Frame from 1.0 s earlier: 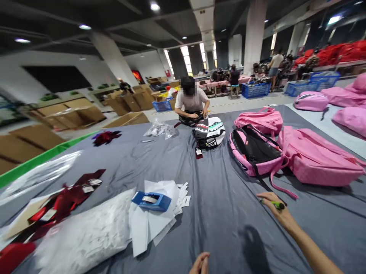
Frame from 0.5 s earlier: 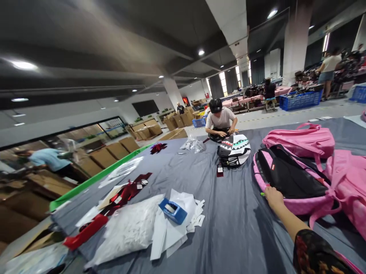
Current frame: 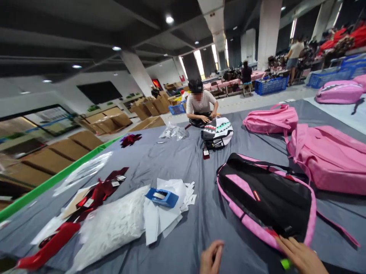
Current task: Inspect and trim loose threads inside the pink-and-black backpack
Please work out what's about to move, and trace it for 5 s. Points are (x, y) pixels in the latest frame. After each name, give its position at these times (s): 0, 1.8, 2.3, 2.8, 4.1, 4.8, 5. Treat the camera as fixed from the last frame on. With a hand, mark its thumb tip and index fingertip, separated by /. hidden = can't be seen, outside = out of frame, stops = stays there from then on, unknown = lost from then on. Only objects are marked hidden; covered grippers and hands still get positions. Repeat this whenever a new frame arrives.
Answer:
pink-and-black backpack: (268, 199) (228, 227) (230, 232) (227, 224) (227, 220) stops
green thread snips: (286, 263) outside outside (279, 241) (266, 256) stops
left hand: (221, 244)/(225, 245) (263, 232)/(262, 207) (261, 224)/(255, 213) (252, 221)/(250, 209) (253, 221)/(253, 210) stops
right hand: (297, 247)/(276, 238) (260, 272)/outside outside (276, 230)/(267, 233) (254, 242)/(258, 250) stops

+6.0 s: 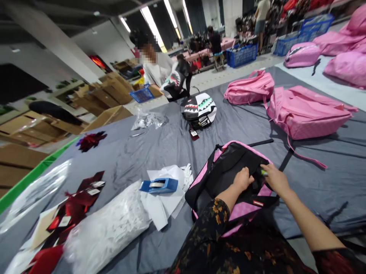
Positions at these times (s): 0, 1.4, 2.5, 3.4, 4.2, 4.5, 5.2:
pink-and-black backpack: (232, 183) (232, 184) (233, 177) stops
green thread snips: (264, 173) (262, 182) (267, 174) (271, 169) (264, 169) (262, 170) (263, 174)
left hand: (252, 177)/(249, 173) (251, 166)/(250, 164) (252, 170)/(254, 170) stops
right hand: (266, 174)/(261, 170) (264, 174)/(257, 174) (267, 169)/(257, 168) (261, 164)/(264, 166) (258, 167)/(258, 166) (257, 169)/(256, 167) (257, 171)/(256, 168)

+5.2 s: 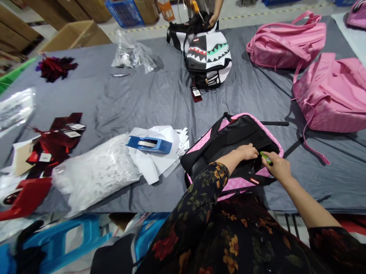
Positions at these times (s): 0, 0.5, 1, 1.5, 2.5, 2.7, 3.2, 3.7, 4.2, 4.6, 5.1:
pink-and-black backpack: (233, 154) (233, 155) (231, 156) (231, 157) (230, 159) stops
green thread snips: (267, 159) (266, 161) (270, 160) hidden hidden hidden hidden (263, 168) (263, 166) (259, 168) (259, 167)
left hand: (256, 156)/(258, 155) (256, 156)/(258, 155) (258, 160)/(257, 156) (253, 164)/(251, 161) (245, 172)/(249, 164) (244, 170)/(248, 166) (245, 169)/(250, 163) (246, 169)/(250, 166) stops
right hand: (263, 156)/(261, 151) (262, 156)/(261, 152) (269, 154)/(267, 155) (261, 164)/(252, 160) (255, 165)/(253, 165) (255, 165)/(252, 164) (260, 164)/(256, 161) (258, 163)/(257, 163) (258, 164)/(256, 161) stops

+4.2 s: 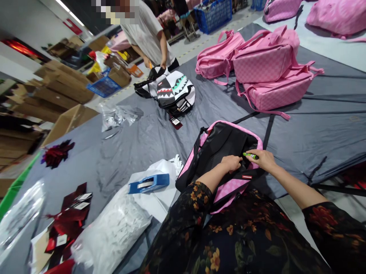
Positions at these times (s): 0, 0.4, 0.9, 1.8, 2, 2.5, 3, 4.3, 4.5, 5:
green thread snips: (252, 156) (250, 159) (249, 158) (247, 159) (247, 155) (264, 148) (266, 150) (248, 153) (271, 143) (257, 137)
left hand: (238, 164)/(241, 161) (238, 165)/(241, 162) (238, 165)/(241, 162) (239, 166)/(241, 164) (239, 166)/(240, 166) (241, 166)/(240, 164) (234, 163)/(238, 160) (237, 165)/(239, 162) (240, 169)/(240, 163) (239, 152)/(236, 143)
right hand: (247, 156)/(245, 154) (246, 158)/(243, 155) (246, 158)/(243, 155) (244, 157)/(243, 156) (243, 156)/(243, 155) (247, 157)/(245, 158) (249, 159)/(240, 158) (242, 152)/(243, 154) (263, 139)/(259, 141) (253, 140)/(247, 140)

